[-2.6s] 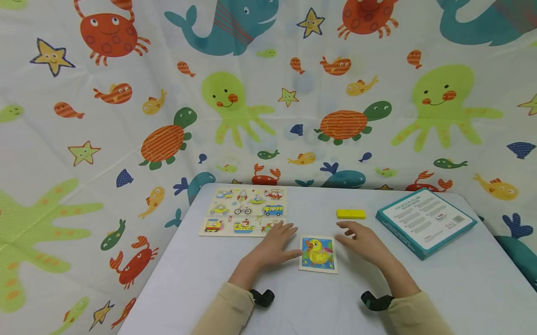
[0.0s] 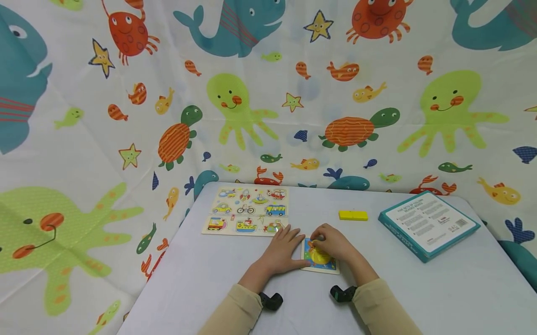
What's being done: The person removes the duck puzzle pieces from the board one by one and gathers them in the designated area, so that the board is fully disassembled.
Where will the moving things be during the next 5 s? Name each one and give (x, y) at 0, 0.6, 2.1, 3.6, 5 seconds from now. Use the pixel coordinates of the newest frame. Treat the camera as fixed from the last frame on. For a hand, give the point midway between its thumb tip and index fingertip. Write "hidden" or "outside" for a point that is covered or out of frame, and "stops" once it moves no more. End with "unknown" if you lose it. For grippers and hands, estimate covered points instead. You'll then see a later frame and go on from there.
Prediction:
blue corner puzzle piece with orange beak: (310, 243) (310, 243) (310, 245) (311, 244) (339, 236)
right hand: (308, 243) (306, 243) (304, 241) (306, 240) (338, 232)

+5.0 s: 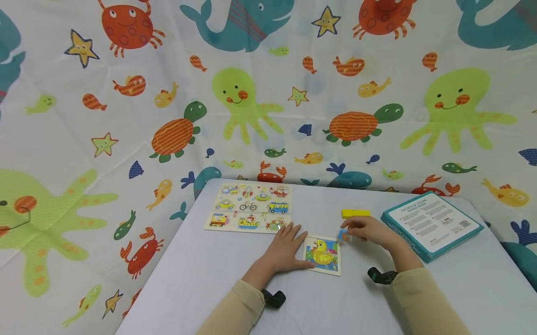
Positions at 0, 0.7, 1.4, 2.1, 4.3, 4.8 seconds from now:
blue corner puzzle piece with orange beak: (342, 234) (355, 240) (354, 241) hidden hidden hidden
right hand: (340, 230) (352, 238) (350, 237) (330, 233) (313, 239) (313, 238)

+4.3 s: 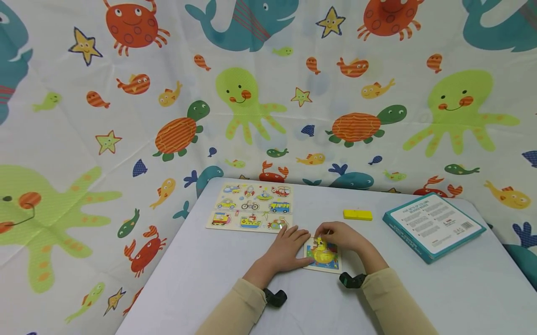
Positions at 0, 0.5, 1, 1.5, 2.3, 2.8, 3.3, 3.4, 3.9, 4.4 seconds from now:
yellow duck head puzzle piece: (321, 242) (320, 243) (321, 239) (340, 232) (370, 241) (372, 246) (371, 246) (371, 246) (371, 246) hidden
right hand: (315, 238) (315, 238) (317, 233) (337, 228) (364, 236) (367, 241) (366, 242) (365, 241) (354, 235) (335, 238)

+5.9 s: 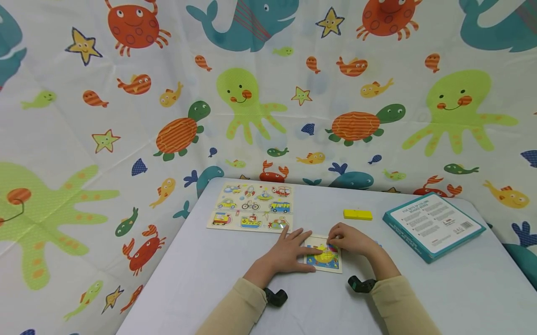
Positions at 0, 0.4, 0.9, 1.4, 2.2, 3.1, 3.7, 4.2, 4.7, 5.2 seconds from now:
blue, green and pink corner puzzle piece: (332, 244) (332, 243) (331, 242) (331, 242) (330, 241) (355, 233) (385, 239) (394, 239) (394, 246) (393, 247)
teal box with white label: (434, 226) (434, 226) (434, 226) (434, 226) (434, 226) (434, 226) (435, 224) (436, 220) (438, 220) (435, 215)
right hand: (326, 244) (325, 242) (326, 240) (326, 241) (326, 239) (350, 229) (381, 234) (391, 232) (390, 240) (388, 243)

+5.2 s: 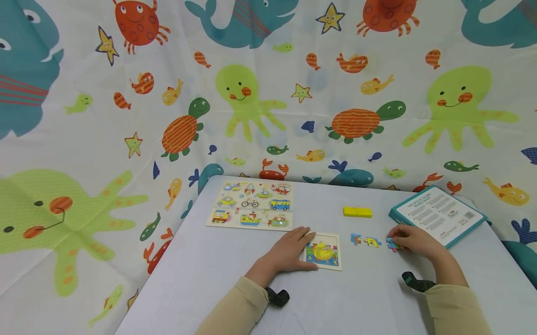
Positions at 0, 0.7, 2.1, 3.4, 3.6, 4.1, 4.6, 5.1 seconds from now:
blue and yellow edge puzzle piece: (311, 250) (311, 250) (313, 242) (313, 242) (313, 242) (317, 236) (334, 233) (353, 236)
right hand: (387, 240) (375, 235) (309, 238) (312, 238) (312, 237) (315, 233) (332, 229) (350, 232)

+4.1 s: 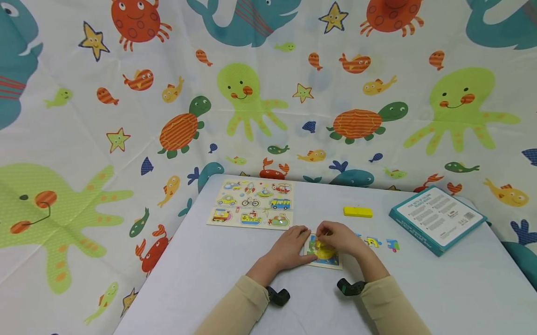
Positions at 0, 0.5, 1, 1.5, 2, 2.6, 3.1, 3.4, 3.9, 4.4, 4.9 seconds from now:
blue and yellow edge puzzle piece: (316, 242) (334, 240) (353, 243) (359, 251) (359, 253) (360, 254) (360, 255) (360, 255) hidden hidden hidden
right hand: (314, 239) (333, 235) (351, 239) (356, 248) (357, 250) (355, 248) (340, 242) (329, 241) (320, 242) stops

